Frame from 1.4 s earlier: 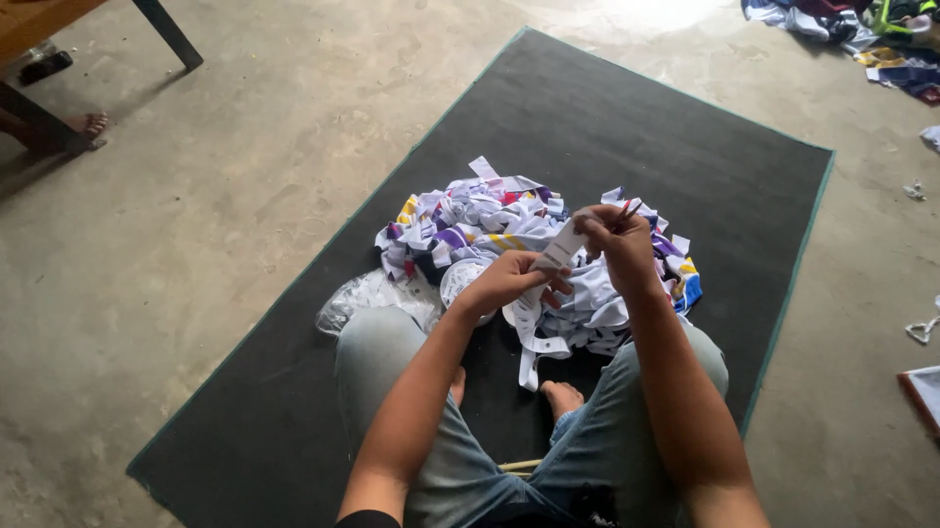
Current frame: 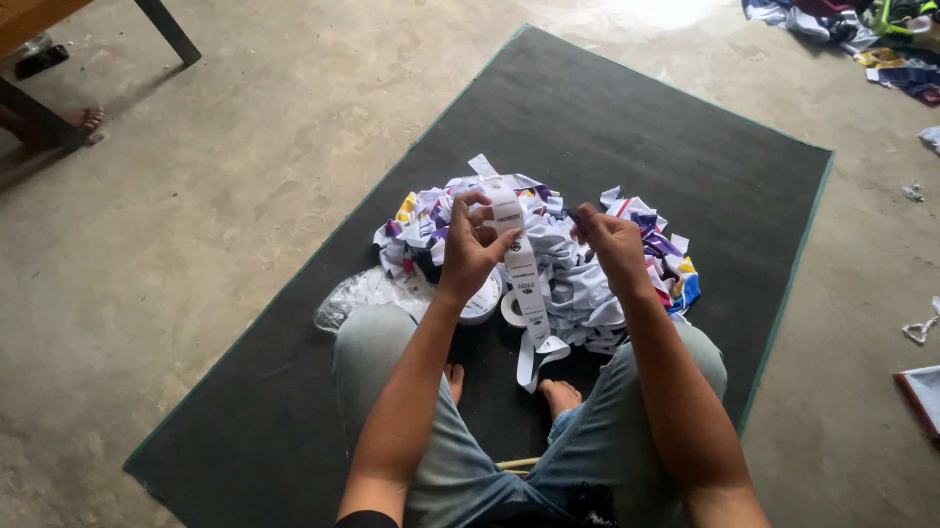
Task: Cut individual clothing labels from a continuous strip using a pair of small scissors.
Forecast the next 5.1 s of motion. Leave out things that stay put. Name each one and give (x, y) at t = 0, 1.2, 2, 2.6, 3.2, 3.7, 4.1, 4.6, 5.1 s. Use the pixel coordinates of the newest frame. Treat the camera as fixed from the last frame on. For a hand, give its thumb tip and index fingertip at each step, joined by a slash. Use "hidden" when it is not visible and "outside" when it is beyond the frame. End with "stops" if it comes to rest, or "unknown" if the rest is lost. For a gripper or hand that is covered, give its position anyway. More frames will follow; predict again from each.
small black thread snips: (582, 221) (564, 233) (544, 247) (544, 247) (543, 247) (541, 250) (539, 252) stops
white printed label strip: (521, 267) (527, 271) (532, 279) (532, 279) (531, 279) (534, 281) stops
left hand: (522, 233)/(493, 198) (535, 258)/(523, 195) (538, 256)/(528, 195) (536, 258)/(527, 197) (536, 260)/(529, 198) (536, 261)/(529, 199) (537, 263)/(532, 200) stops
right hand: (582, 204)/(570, 235) (550, 230)/(551, 240) (541, 238)/(540, 250) (542, 240)/(542, 254) (542, 242)/(542, 252) (540, 243)/(544, 253) (537, 242)/(541, 253) stops

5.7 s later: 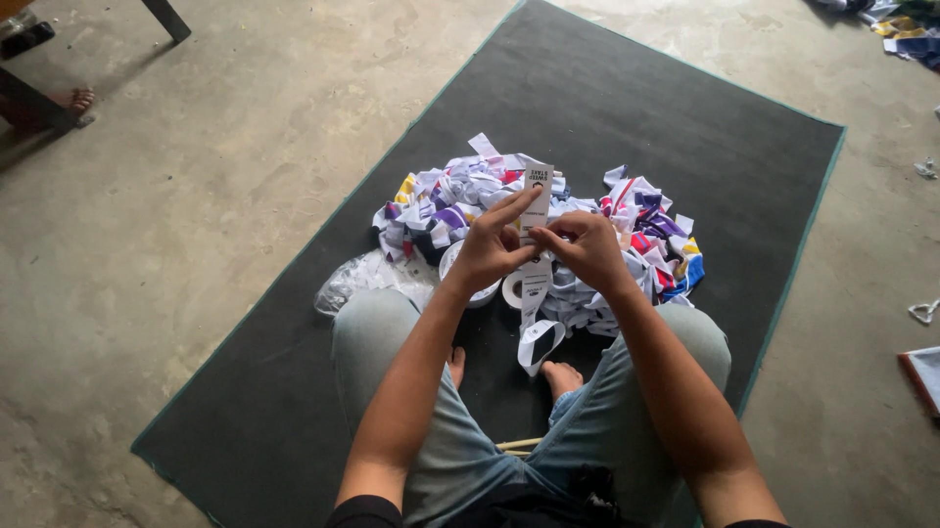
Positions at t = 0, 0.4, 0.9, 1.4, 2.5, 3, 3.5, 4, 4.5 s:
small black thread snips: (535, 239) (535, 240) (565, 210) (563, 217) (603, 198) (602, 195) (594, 203) (585, 215) (600, 208)
white printed label strip: (536, 273) (536, 274) (529, 267) (528, 264) (551, 238) (549, 230) (549, 235) (543, 239) (546, 231)
single white clothing label: hidden hidden (514, 179) (510, 182) (474, 274) (470, 274) hidden hidden hidden
left hand: (547, 247)/(539, 187) (547, 249)/(540, 186) (536, 232)/(515, 169) (534, 224)/(512, 169) (485, 279)/(454, 268) (476, 282)/(467, 272) (527, 183)/(529, 173) (559, 233)/(550, 207) (558, 234)/(551, 231)
right hand: (532, 230)/(537, 243) (528, 230)/(535, 243) (577, 196)/(561, 229) (536, 231)/(538, 230) (572, 208)/(575, 210) (569, 205)/(573, 206) (563, 207)/(570, 208) (546, 220)/(553, 215) (567, 211)/(570, 207)

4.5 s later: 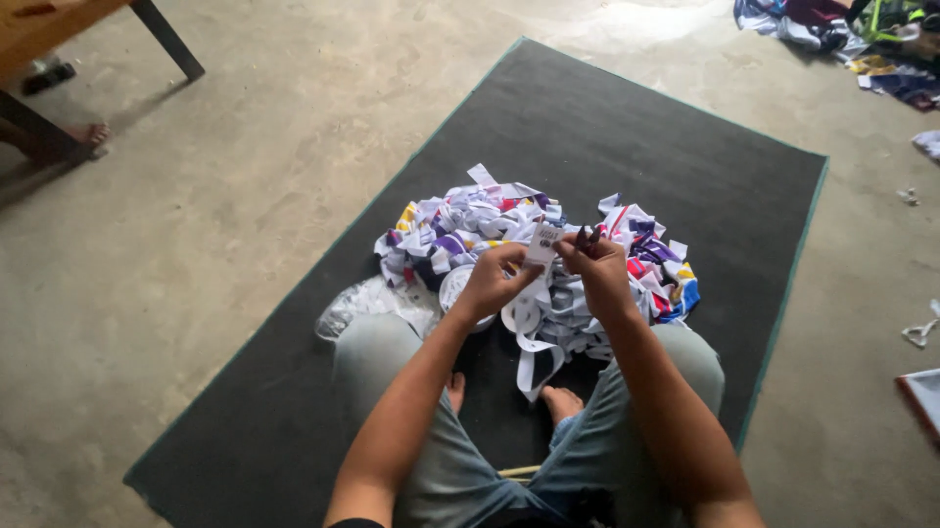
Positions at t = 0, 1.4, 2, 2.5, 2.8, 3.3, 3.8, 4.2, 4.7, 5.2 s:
small black thread snips: (587, 241) (618, 220) (576, 237) (537, 254) (533, 261) (535, 257) (540, 249) (531, 261) (549, 244) (562, 245)
white printed label strip: (536, 264) (524, 280) (528, 281) (524, 285) (525, 278) (518, 280) (522, 283) (524, 296) (518, 286) (517, 283)
left hand: (548, 266)/(541, 263) (527, 256)/(530, 223) (530, 252)/(532, 225) (538, 259)/(537, 235) (536, 257)/(535, 250) (528, 247)/(525, 241) (533, 258)/(523, 223) (534, 275)/(529, 249) (528, 260)/(519, 227) (524, 257)/(520, 219)
right hand: (556, 244)/(559, 240) (592, 222)/(587, 224) (552, 241)/(550, 236) (525, 262)/(529, 259) (522, 261)/(527, 265) (529, 268)/(530, 252) (532, 265)/(532, 250) (521, 282)/(532, 289) (532, 260)/(541, 259) (554, 255)/(562, 230)

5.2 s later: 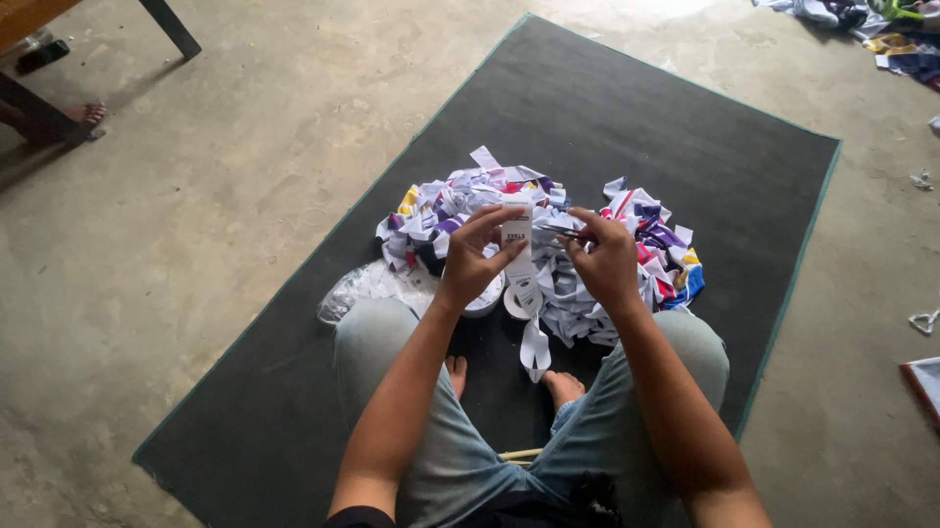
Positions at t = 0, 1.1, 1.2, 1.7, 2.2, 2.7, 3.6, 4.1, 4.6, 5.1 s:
small black thread snips: (567, 232) (559, 246) stops
white printed label strip: (520, 270) (537, 281) stops
left hand: (527, 243)/(524, 204) (542, 267)/(543, 216) (542, 268)/(543, 217) stops
right hand: (559, 242)/(567, 216) (559, 247)/(568, 250) stops

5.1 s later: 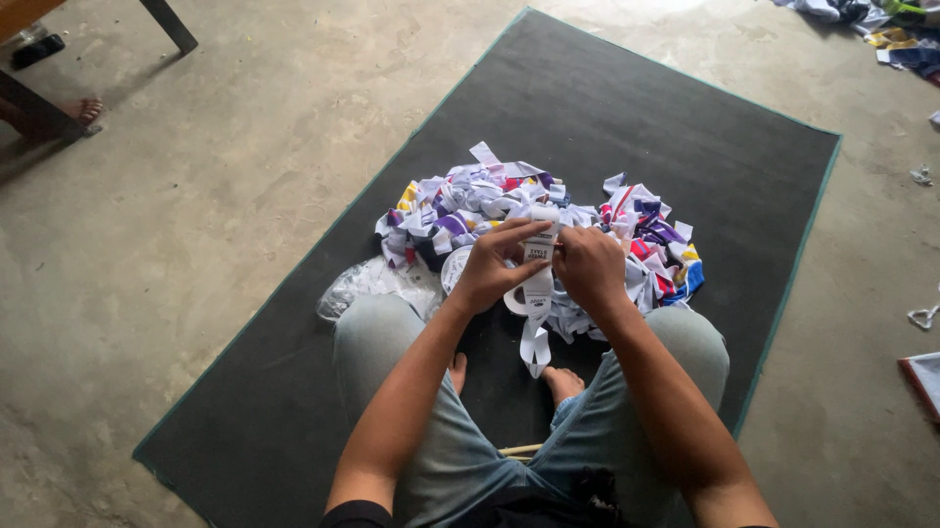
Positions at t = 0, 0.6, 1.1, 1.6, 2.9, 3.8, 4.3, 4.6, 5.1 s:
small black thread snips: (557, 246) (554, 246) (544, 247) (529, 252) (550, 237) (559, 238) (557, 232) (560, 219) (578, 166)
white printed label strip: (538, 279) (536, 279) (506, 259) (524, 274) (544, 273) (544, 257) (543, 262) (546, 264) (552, 234)
single white clothing label: hidden hidden (488, 206) (505, 208) (501, 333) (468, 282) (457, 285) hidden hidden
left hand: (545, 266)/(547, 216) (543, 264)/(544, 214) (507, 226)/(495, 196) (519, 228)/(509, 197) (506, 335)/(504, 330) (473, 292)/(459, 288) (470, 296)/(454, 282) (476, 288)/(466, 277) (517, 190)/(510, 177)
right hand: (556, 248)/(565, 250) (555, 247)/(566, 252) (526, 255)/(536, 247) (531, 263)/(527, 220) (547, 246)/(545, 225) (553, 242)/(550, 223) (548, 243)/(549, 222) (550, 231)/(552, 216) (566, 181)/(572, 178)

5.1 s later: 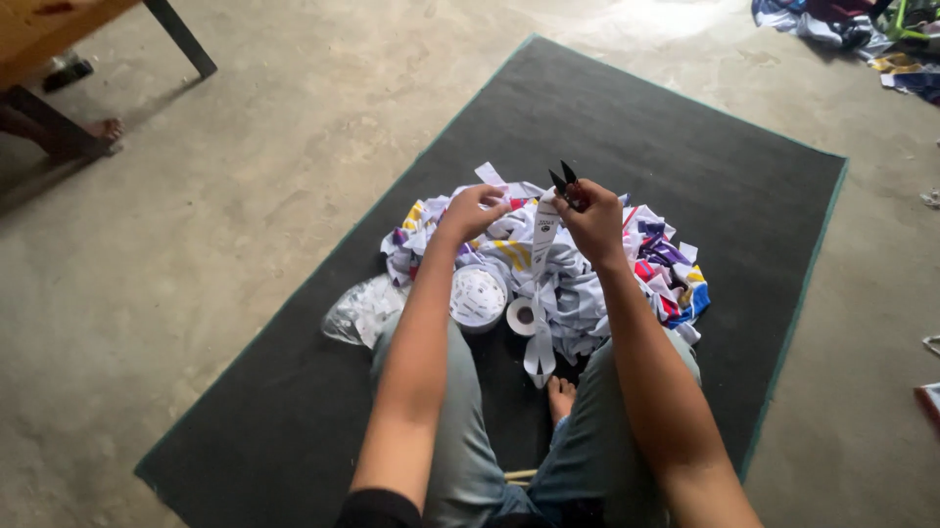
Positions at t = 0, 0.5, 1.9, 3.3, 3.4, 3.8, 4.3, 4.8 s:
small black thread snips: (567, 185) (562, 178) (571, 189) (593, 180) (593, 181) (600, 178) (613, 171) (628, 168)
white printed label strip: (542, 249) (549, 245) (547, 231) (550, 228) (550, 230) (551, 224) (560, 226) (562, 222)
left hand: (511, 207)/(505, 195) (554, 203)/(551, 217) (544, 193)/(547, 186) (548, 225)/(550, 212) (550, 224)/(553, 212) (558, 227)/(554, 207) (563, 242)/(569, 226) (551, 246)/(567, 231)
right hand: (556, 199)/(562, 197) (544, 196)/(553, 195) (550, 206)/(558, 192) (565, 194)/(576, 199) (565, 196)/(575, 199) (566, 193)/(572, 193) (577, 188)/(582, 189) (590, 184)/(594, 183)

